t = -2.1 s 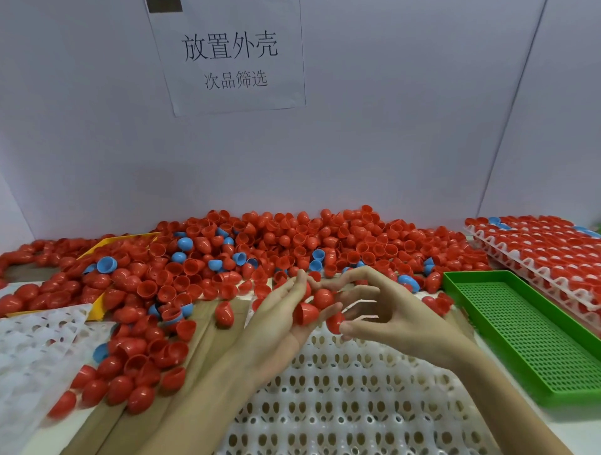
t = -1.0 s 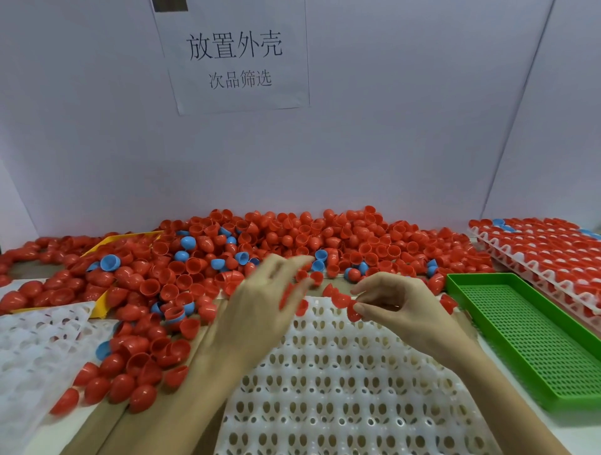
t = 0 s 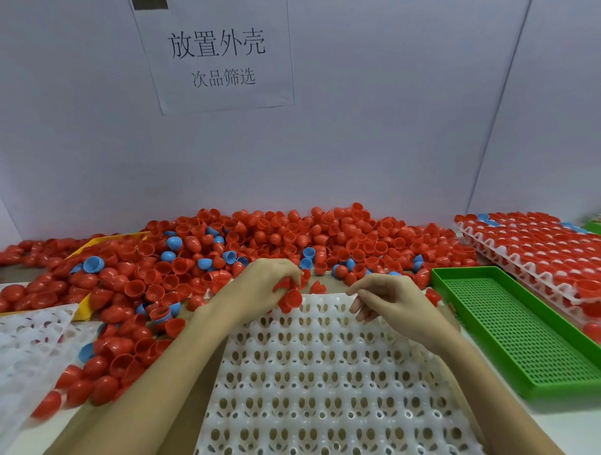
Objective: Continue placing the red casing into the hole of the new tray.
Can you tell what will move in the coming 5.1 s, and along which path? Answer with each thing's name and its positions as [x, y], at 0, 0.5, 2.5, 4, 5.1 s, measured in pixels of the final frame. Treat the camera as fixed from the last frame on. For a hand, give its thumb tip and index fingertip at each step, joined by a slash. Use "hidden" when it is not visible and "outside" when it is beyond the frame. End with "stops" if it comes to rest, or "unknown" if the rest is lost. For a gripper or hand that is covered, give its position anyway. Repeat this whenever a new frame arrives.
red plastic half-shell casing: [292, 298] [305, 304] [312, 304] stops
red plastic half-shell casing: hidden hidden hidden [304, 300] [326, 303]
left hand: [287, 285]/[301, 282] [308, 295]/[309, 294] [265, 300]/[276, 292] [324, 292]/[314, 298] [331, 285]/[336, 279]
right hand: [364, 291]/[349, 293] [364, 292]/[350, 294] [358, 269]/[357, 253] [364, 289]/[365, 282] [379, 274]/[372, 261]

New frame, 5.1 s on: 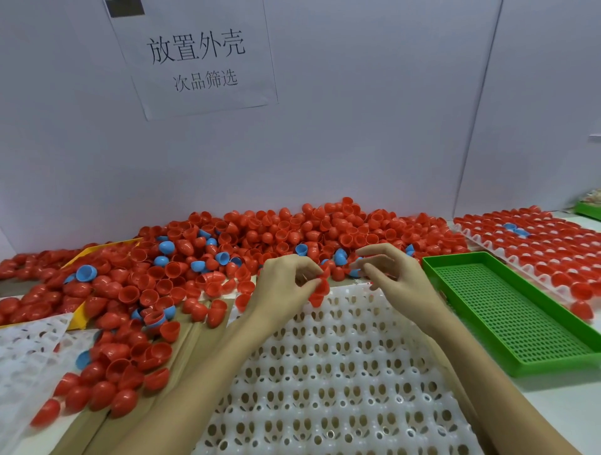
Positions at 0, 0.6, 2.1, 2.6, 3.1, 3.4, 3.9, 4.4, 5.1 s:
red plastic half-shell casing: [316, 297] [335, 297] [316, 299] stops
red plastic half-shell casing: hidden hidden [299, 265] [289, 301] [284, 311] [293, 323] [302, 289] [300, 313] [357, 291]
left hand: [321, 279]/[325, 272] [329, 266]/[323, 279] [279, 262]/[281, 250] [287, 285]/[293, 282] [293, 285]/[306, 309] [284, 292]/[310, 313] [303, 293]/[303, 281] [317, 318]/[311, 273] [271, 288]/[277, 284]
right hand: [367, 266]/[359, 253] [396, 262]/[382, 253] [381, 268]/[363, 268] [316, 307]/[309, 301] [307, 315]/[297, 298] [295, 332]/[291, 307] [319, 294]/[314, 271] [321, 318]/[307, 308] [361, 286]/[355, 279]

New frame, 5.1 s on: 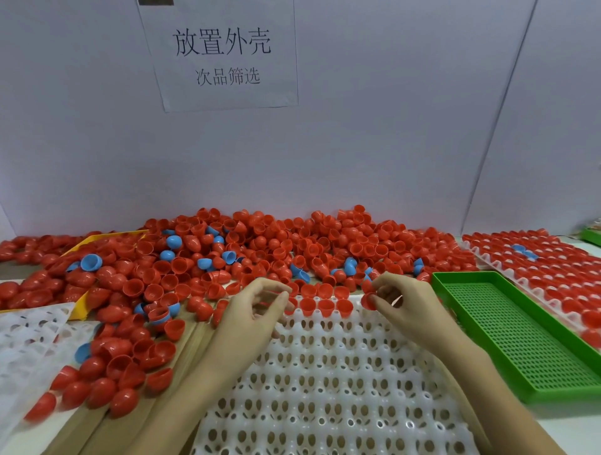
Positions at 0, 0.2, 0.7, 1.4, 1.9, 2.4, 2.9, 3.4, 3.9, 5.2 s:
red plastic half-shell casing: hidden hidden hidden hidden hidden [233, 250] [295, 268] [320, 295] [322, 320] [381, 307]
left hand: [285, 294]/[291, 290] [287, 294]/[294, 291] [259, 294]/[256, 279] [247, 281]/[253, 271] [267, 274]/[273, 265] [242, 255]/[242, 238] [294, 276]/[293, 255] [316, 293]/[317, 287] [301, 278]/[313, 309] [269, 311]/[246, 284]
right hand: [372, 298]/[367, 289] [364, 299]/[362, 292] [362, 303]/[353, 298] [381, 282]/[371, 278] [381, 282]/[372, 279] [381, 282]/[372, 282] [370, 280]/[361, 268] [337, 305]/[328, 287] [335, 305]/[318, 285] [378, 301]/[371, 294]

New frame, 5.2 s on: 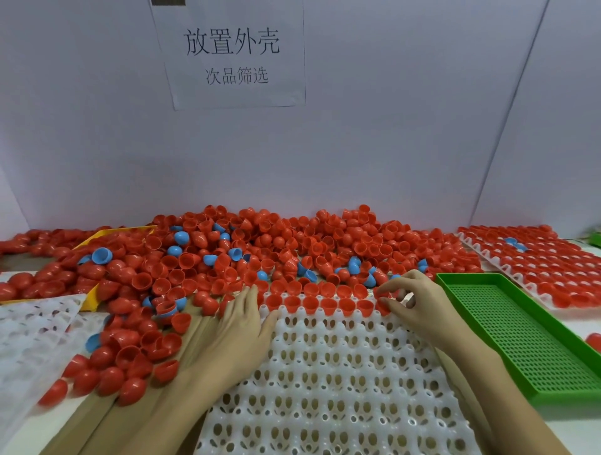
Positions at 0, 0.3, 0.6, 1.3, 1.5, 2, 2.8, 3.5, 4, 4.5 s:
red plastic half-shell casing: hidden hidden hidden hidden hidden [291, 267] [327, 292] [337, 327] [416, 300] [404, 309]
left hand: [273, 307]/[251, 280] [272, 303]/[253, 278] [260, 265]/[269, 253] [283, 261]/[286, 240] [277, 251]/[286, 240] [296, 275]/[303, 262] [322, 288]/[327, 277] [318, 286]/[325, 312] [267, 276]/[268, 277] [272, 287]/[272, 273]
right hand: [381, 300]/[374, 292] [382, 295]/[375, 289] [383, 283]/[378, 282] [383, 286]/[377, 288] [384, 286]/[376, 286] [382, 288]/[373, 289] [346, 291]/[337, 281] [336, 317]/[330, 312] [413, 295]/[407, 289] [404, 285]/[399, 284]

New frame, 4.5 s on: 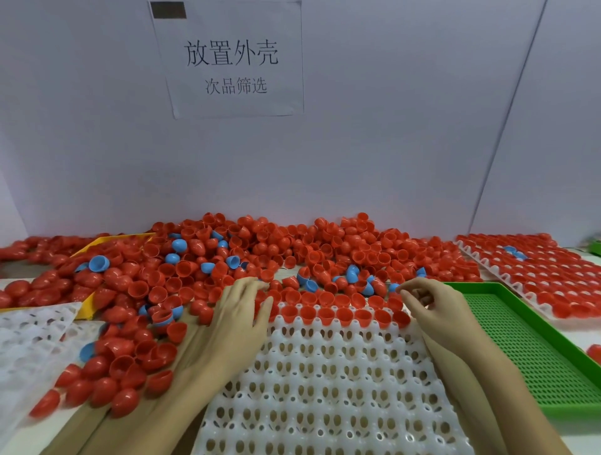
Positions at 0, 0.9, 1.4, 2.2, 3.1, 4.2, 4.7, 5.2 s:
red plastic half-shell casing: hidden [311, 248] [326, 304] [341, 316] [242, 337] stops
left hand: [268, 296]/[268, 281] [307, 254]/[312, 239] [327, 309]/[330, 286] [281, 268]/[288, 266] [208, 299]/[212, 288] [264, 307]/[251, 263] [158, 295]/[156, 264] [231, 269]/[227, 257]
right hand: [401, 294]/[396, 293] [399, 285]/[390, 281] [344, 309]/[340, 292] [337, 312]/[331, 309] [250, 320]/[248, 322] [352, 293]/[338, 284] [362, 292]/[347, 295] [361, 295]/[347, 300]

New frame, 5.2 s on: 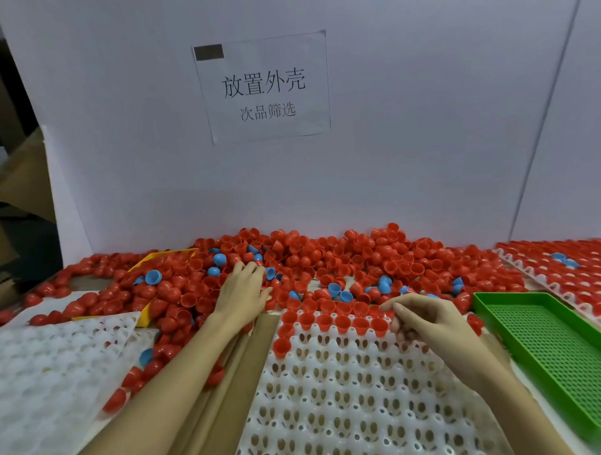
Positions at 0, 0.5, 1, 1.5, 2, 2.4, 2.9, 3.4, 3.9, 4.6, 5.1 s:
red plastic half-shell casing: hidden [288, 292] [349, 332] [345, 333] [302, 351] stops
red plastic half-shell casing: hidden hidden hidden hidden hidden hidden [244, 320] [256, 321] [307, 307] [311, 310] [323, 351]
left hand: [268, 281]/[264, 269] [313, 302]/[303, 287] [356, 357]/[340, 287] [264, 301]/[265, 300] [270, 309]/[269, 298] [255, 308]/[248, 289] [248, 322]/[245, 305] [251, 293]/[233, 281] [293, 306]/[304, 303] [317, 330]/[315, 290] [238, 301]/[245, 293]
right hand: [395, 306]/[381, 310] [394, 306]/[380, 307] [359, 345]/[352, 333] [347, 326]/[344, 327] [307, 336]/[308, 341] [391, 294]/[382, 306] [407, 285]/[393, 293] [418, 286]/[405, 290] [390, 309]/[376, 306] [320, 307]/[321, 301] [337, 338]/[334, 342]

